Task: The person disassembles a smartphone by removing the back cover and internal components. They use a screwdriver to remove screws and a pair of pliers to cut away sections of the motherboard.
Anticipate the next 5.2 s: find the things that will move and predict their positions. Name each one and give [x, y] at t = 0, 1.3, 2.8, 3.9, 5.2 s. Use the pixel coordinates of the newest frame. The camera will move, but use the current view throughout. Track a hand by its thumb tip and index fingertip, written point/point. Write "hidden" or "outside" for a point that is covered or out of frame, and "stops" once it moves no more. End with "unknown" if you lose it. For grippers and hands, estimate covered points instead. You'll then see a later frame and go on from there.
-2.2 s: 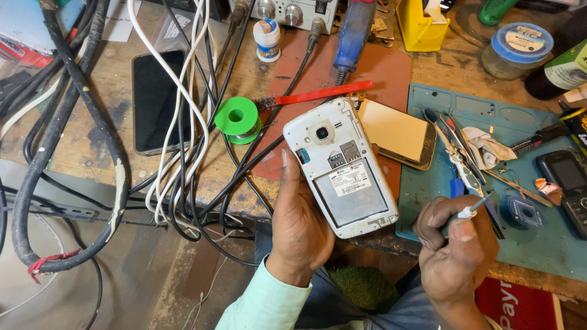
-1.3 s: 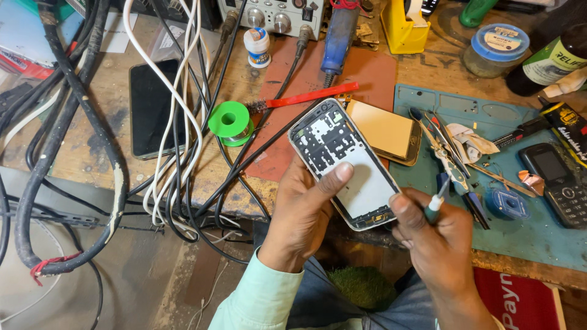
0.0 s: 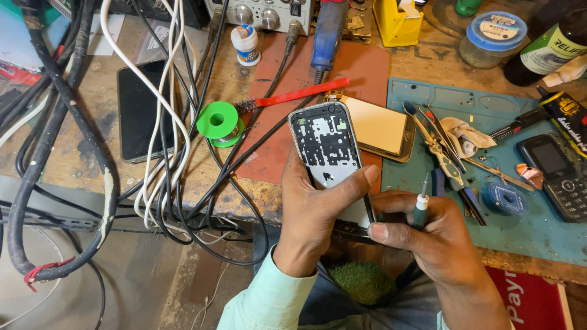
white phone rear housing: [332, 168] [336, 167] [370, 161] [376, 165] [347, 177]
black and silver phone chassis: [332, 168] [336, 167] [370, 161] [376, 165] [347, 177]
small green screwdriver: [420, 209] [414, 197] [420, 184] [433, 183] [416, 196]
left hand: [371, 173]/[345, 137] [373, 173]/[344, 138] [343, 177]/[350, 171] [339, 180]/[353, 177] [378, 184]/[344, 123]
right hand: [378, 229]/[368, 217] [383, 202]/[368, 186] [384, 207]/[381, 193] [402, 210]/[389, 191] [394, 210]/[379, 200]

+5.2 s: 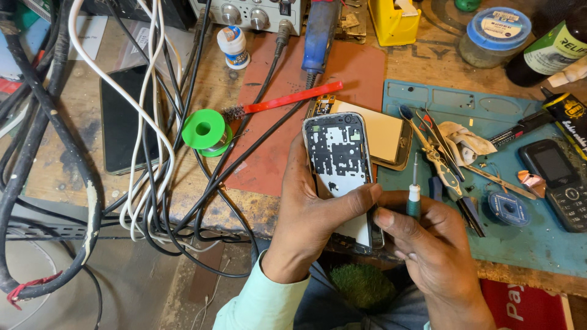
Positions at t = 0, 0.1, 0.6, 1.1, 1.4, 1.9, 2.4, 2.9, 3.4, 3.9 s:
white phone rear housing: [343, 182] [343, 181] [345, 184] [317, 171] [319, 172] [303, 177] [302, 180] [302, 183] [311, 200] [318, 214]
black and silver phone chassis: [343, 182] [343, 181] [345, 184] [315, 171] [319, 172] [303, 177] [302, 180] [302, 183] [311, 200] [318, 214]
small green screwdriver: [414, 200] [415, 199] [423, 183] [523, 202] [553, 159] hidden hidden hidden hidden hidden
long metal tweezers: [502, 183] [502, 183] [502, 183] [502, 183] [502, 183] [505, 180] [541, 175] [551, 201] [559, 200] hidden
left hand: [374, 192]/[338, 126] [373, 190]/[339, 125] [381, 197]/[337, 127] [327, 173]/[302, 128] [310, 164]/[303, 133] [244, 150]/[304, 127] [245, 154]/[314, 135] [246, 154]/[312, 135] [251, 166]/[321, 143] [256, 171]/[316, 143]
right hand: [391, 215]/[376, 203] [393, 214]/[376, 203] [443, 200]/[431, 151] [484, 209]/[486, 203] [551, 170]/[573, 168] [493, 183]/[499, 174] [523, 175]/[527, 176] [528, 197]/[530, 192] [482, 178]/[482, 161] [386, 196]/[411, 181]

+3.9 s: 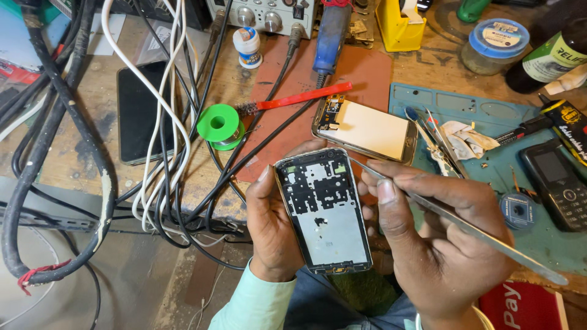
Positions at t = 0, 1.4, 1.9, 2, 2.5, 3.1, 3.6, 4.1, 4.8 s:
white phone rear housing: [323, 211] [337, 230] [316, 191] [311, 188] [381, 191] [316, 145] [310, 147] [301, 147] [302, 148]
black and silver phone chassis: [323, 211] [337, 230] [316, 191] [311, 188] [381, 191] [316, 145] [310, 147] [301, 147] [306, 155]
long metal tweezers: hidden [437, 147] [435, 229] [400, 225] [474, 139] hidden [434, 203] [444, 218] [442, 197]
left hand: [264, 167]/[322, 142] [287, 161]/[354, 153] [237, 170]/[294, 126] [233, 171]/[296, 129] [316, 154]/[384, 160] [275, 149]/[332, 120] [255, 150]/[321, 121] [247, 153]/[310, 118] [255, 159]/[318, 126]
right hand: [392, 191]/[417, 178] [429, 158]/[423, 154] [407, 196]/[399, 186] [375, 196]/[385, 193] [407, 129]/[437, 120] [433, 190]/[432, 167] [408, 202]/[418, 190] [403, 211]/[412, 197] [397, 200]/[399, 188]

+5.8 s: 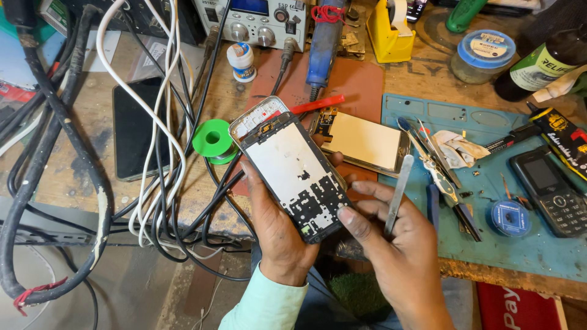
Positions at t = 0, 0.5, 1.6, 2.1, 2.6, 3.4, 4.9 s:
white phone rear housing: [284, 160] [330, 113] [387, 140] stops
black and silver phone chassis: [297, 177] [513, 143] [377, 211] [333, 178] [332, 173] [337, 173] [336, 176]
long metal tweezers: [397, 197] [570, 246] [497, 221] [436, 206] [425, 213] [387, 259] [431, 261]
left hand: [240, 165]/[298, 136] [308, 140]/[316, 99] [331, 201]/[337, 179] [336, 199]/[339, 181] [311, 174]/[338, 154] [289, 162]/[361, 160] [288, 165]/[357, 163]
right hand: [348, 214]/[357, 188] [537, 214]/[544, 190] [477, 237]/[448, 202] [401, 219]/[392, 202] [376, 225]/[380, 205] [348, 248]/[363, 213] [371, 242]/[391, 226]

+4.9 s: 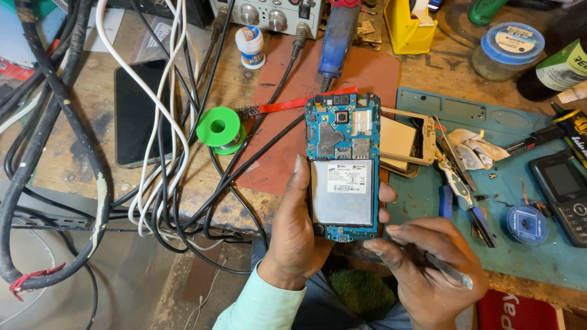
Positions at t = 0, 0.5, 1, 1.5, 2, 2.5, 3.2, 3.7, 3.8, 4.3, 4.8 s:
black and silver phone chassis: [343, 172] [331, 174] [336, 175] [345, 177] [366, 202] [365, 209] [367, 200] [361, 189] [360, 183] [394, 128] [405, 119]
blue phone motherboard: [343, 130] [331, 131] [336, 133] [347, 135] [372, 161] [381, 166] [407, 167] [419, 163] [457, 156] [487, 181] [416, 202]
long metal tweezers: [436, 263] [434, 273] [446, 270] [450, 268] [457, 193] [439, 198] [435, 198] [458, 199] [498, 199] [522, 225] [451, 243]
left hand: [293, 158]/[365, 159] [284, 159]/[358, 160] [288, 161]/[362, 157] [293, 162]/[371, 163] [317, 181]/[379, 181] [322, 186]/[379, 190] [330, 183]/[384, 193] [320, 171]/[379, 171] [317, 167]/[378, 169] [363, 135]/[352, 104] [387, 233]/[414, 247]
right hand: [374, 241]/[396, 226] [385, 253]/[395, 241] [393, 244]/[403, 234] [394, 242]/[404, 236] [395, 222]/[462, 153] [393, 207]/[441, 137] [400, 205]/[437, 138] [425, 201]/[464, 136] [448, 205]/[503, 135] [475, 222]/[526, 171] [406, 242]/[463, 181]

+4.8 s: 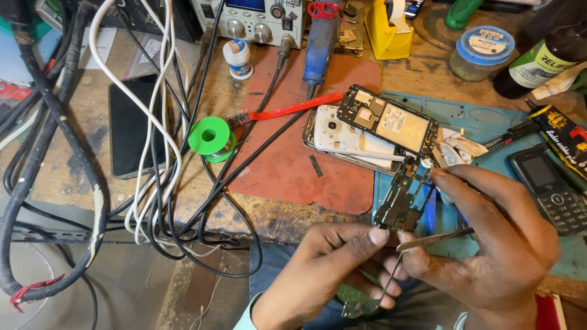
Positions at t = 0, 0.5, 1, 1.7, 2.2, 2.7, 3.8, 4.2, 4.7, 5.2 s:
blue phone motherboard: [404, 200] [430, 209] [413, 194] [408, 187] [407, 186] [379, 189] [343, 177] stops
long metal tweezers: [438, 237] [465, 250] [492, 263] [489, 254] [487, 250] [434, 296] [352, 212] [349, 217] [347, 223] [351, 223]
left hand: [378, 231]/[405, 244] [364, 241]/[378, 246] [355, 234]/[363, 228] [352, 229]/[361, 223] [357, 229]/[356, 205] [404, 241]/[343, 155] [334, 182]/[338, 141] [335, 185]/[337, 146] [341, 186]/[341, 148] [334, 185]/[342, 150]
right hand: [396, 238]/[447, 177] [415, 242]/[446, 191] [447, 231]/[451, 209] [440, 220]/[440, 204] [437, 213]/[438, 199] [402, 244]/[418, 212] [353, 164]/[377, 111] [354, 177]/[367, 122] [351, 180]/[359, 137] [353, 181]/[371, 127]

